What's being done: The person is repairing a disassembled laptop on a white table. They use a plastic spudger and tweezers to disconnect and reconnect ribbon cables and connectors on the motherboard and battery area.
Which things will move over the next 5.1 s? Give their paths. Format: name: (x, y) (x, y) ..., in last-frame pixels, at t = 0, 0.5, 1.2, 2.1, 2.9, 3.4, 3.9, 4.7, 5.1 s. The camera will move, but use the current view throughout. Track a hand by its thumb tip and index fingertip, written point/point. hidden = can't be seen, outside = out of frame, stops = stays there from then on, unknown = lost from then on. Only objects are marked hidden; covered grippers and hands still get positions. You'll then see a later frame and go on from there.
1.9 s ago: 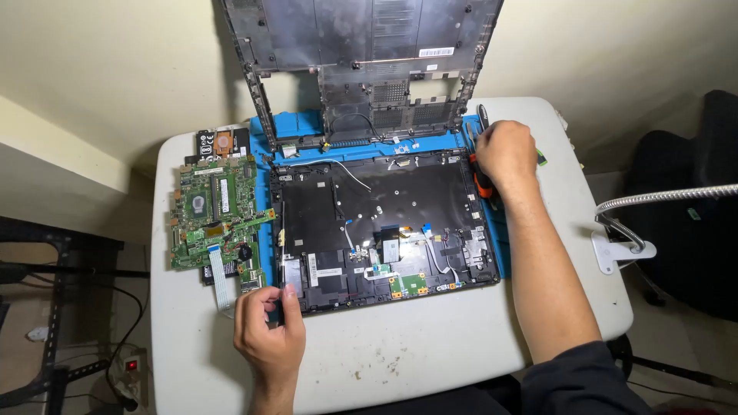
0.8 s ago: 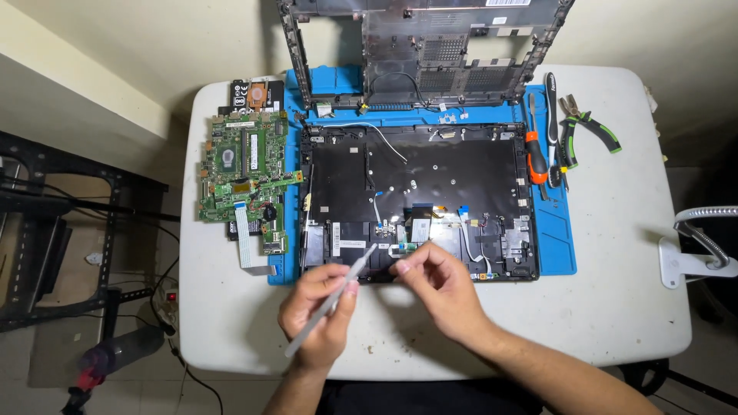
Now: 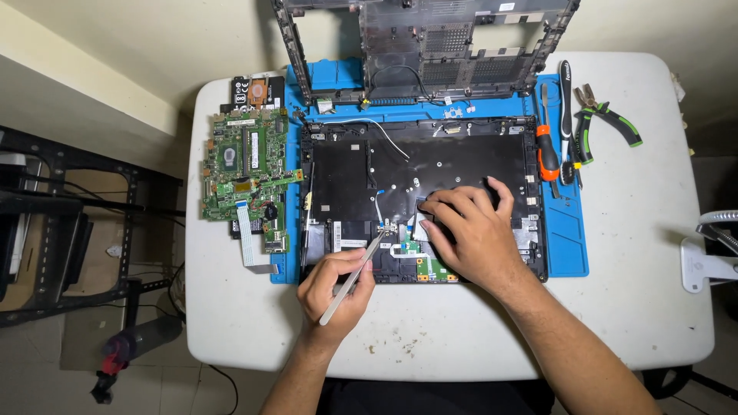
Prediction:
metal tweezers: (353, 277) (355, 279) (359, 279) (360, 282) (348, 278) (338, 271) (325, 229) (332, 195) (334, 194)
left hand: (369, 262)/(359, 266) (367, 260)/(365, 270) (370, 262)/(368, 271) (370, 265)/(369, 273) (357, 259)/(356, 269) (356, 256)/(352, 259) (327, 232)/(319, 217) (339, 199)/(332, 184) (341, 200)/(335, 184)

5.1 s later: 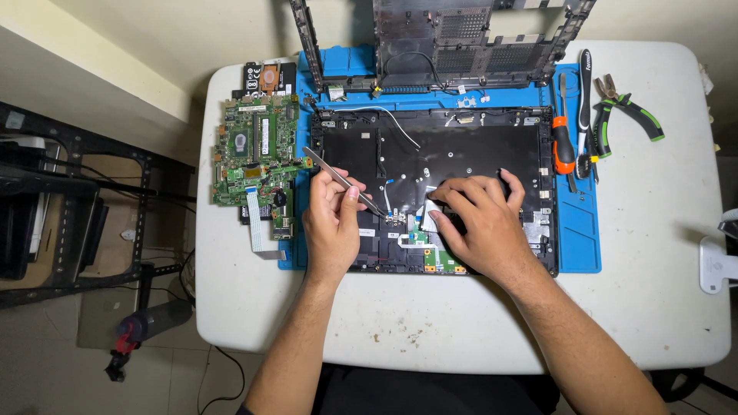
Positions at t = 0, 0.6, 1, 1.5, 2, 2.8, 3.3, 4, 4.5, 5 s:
metal tweezers: (344, 182) (344, 182) (344, 182) (346, 182) (343, 184) (358, 201) (329, 215) (322, 225) (446, 231) (605, 141)
small circuit board with blue-tipped ribbon cable: (394, 217) (394, 217) (394, 217) (396, 215) (396, 215) (428, 224) (487, 148) (468, 96) stops
left hand: (351, 189)/(345, 172) (351, 189)/(347, 174) (353, 188)/(347, 173) (354, 188)/(348, 173) (350, 188)/(342, 176) (366, 202)/(357, 194) (345, 217)/(329, 205) (343, 226)/(335, 220) (422, 254)/(432, 239) (401, 236)/(414, 230)
right hand: (435, 214)/(435, 199) (436, 214)/(435, 199) (436, 214)/(435, 199) (436, 214)/(435, 199) (436, 213)/(435, 199) (439, 220)/(439, 229) (505, 150)/(500, 157) (475, 95)/(481, 100) (441, 226)/(441, 231) (590, 154)/(611, 159)

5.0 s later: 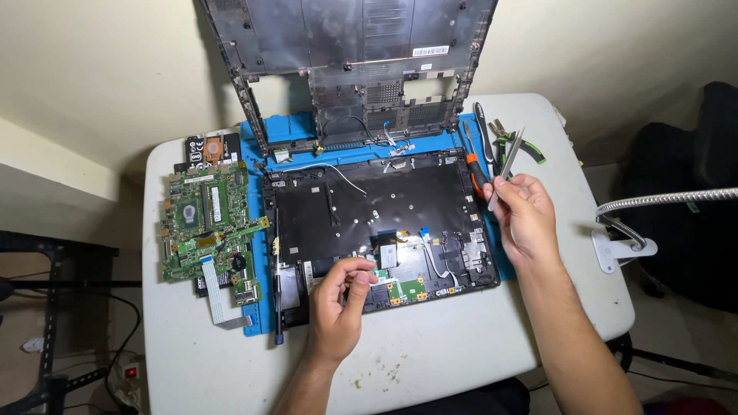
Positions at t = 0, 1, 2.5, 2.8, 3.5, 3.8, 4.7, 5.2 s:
metal tweezers: (506, 169) (475, 149) stops
black precision screwdriver with blue cap: (277, 279) (271, 271) (307, 330) (278, 293) (278, 283) (280, 284) (274, 287) (285, 294)
left hand: (365, 275)/(375, 268) (297, 274)/(276, 269) (288, 350)/(245, 328) (220, 290)/(221, 290) (214, 279)/(224, 280) (218, 277)/(229, 280) (217, 280)/(228, 282) (242, 290)/(249, 293)
right hand: (498, 181)/(514, 182) (492, 172)/(488, 169) (403, 275)/(387, 263) (395, 275)/(385, 272) (386, 274)/(376, 276) (382, 274)/(370, 274) (363, 284)/(367, 278) (381, 262)/(380, 260)

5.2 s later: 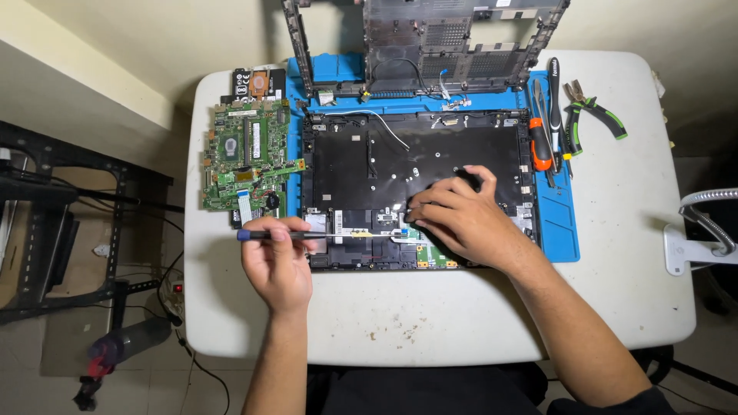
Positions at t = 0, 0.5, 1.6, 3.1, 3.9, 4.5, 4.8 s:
black precision screwdriver with blue cap: (316, 235) (379, 248) (426, 218) hidden hidden hidden hidden
left hand: (275, 226)/(282, 230) (386, 244)/(378, 249) (443, 227)/(442, 226) (466, 221)/(445, 206) (444, 234)/(440, 226) (442, 225)/(438, 226) (451, 237)/(454, 231)
right hand: (417, 221)/(416, 219) (446, 204)/(445, 198) (453, 200)/(448, 187) (425, 246)/(450, 182) (500, 176)/(502, 171) (445, 250)/(455, 236) (440, 262)/(449, 245)

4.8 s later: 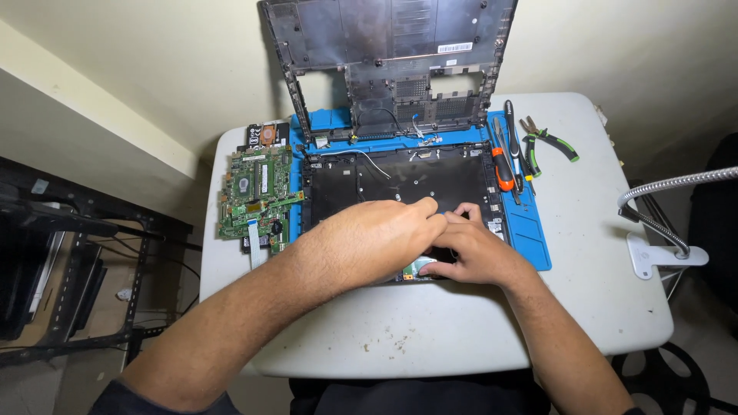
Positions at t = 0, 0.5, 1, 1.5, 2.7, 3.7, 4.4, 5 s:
black precision screwdriver with blue cap: hidden hidden (341, 226) (345, 228) (381, 258) hidden hidden hidden
left hand: (416, 237)/(418, 233) (407, 229)/(400, 229) (365, 229)/(349, 225) (366, 230)/(351, 226) (368, 258)/(369, 256) (403, 260)/(404, 263) (412, 265)/(405, 273) (407, 253)/(407, 267)
right hand: (421, 272)/(428, 256) (420, 267)/(426, 252) (427, 236)/(426, 230) (436, 223)/(436, 221) (450, 209)/(448, 210) (438, 217)/(438, 217) stops

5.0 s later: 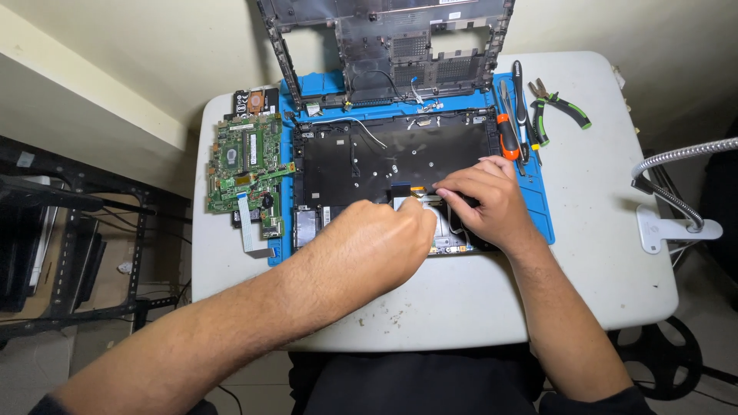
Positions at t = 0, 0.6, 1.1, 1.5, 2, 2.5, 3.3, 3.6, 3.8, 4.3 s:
left hand: (402, 227)/(402, 241) (382, 237)/(407, 233) (389, 238)/(400, 248) (389, 248)/(403, 252) (394, 238)/(401, 250) (375, 230)/(337, 237) (379, 215)/(348, 225) (387, 213)/(356, 223) (375, 211)/(371, 207) (407, 208)/(400, 211)
right hand: (439, 190)/(438, 192) (438, 191)/(438, 193) (438, 191)/(437, 195) (437, 192)/(437, 195) (432, 199)/(433, 199) (424, 249)/(418, 210) (415, 213)/(413, 202) (416, 211)/(418, 200) (453, 175)/(452, 172) (452, 172)/(450, 173)

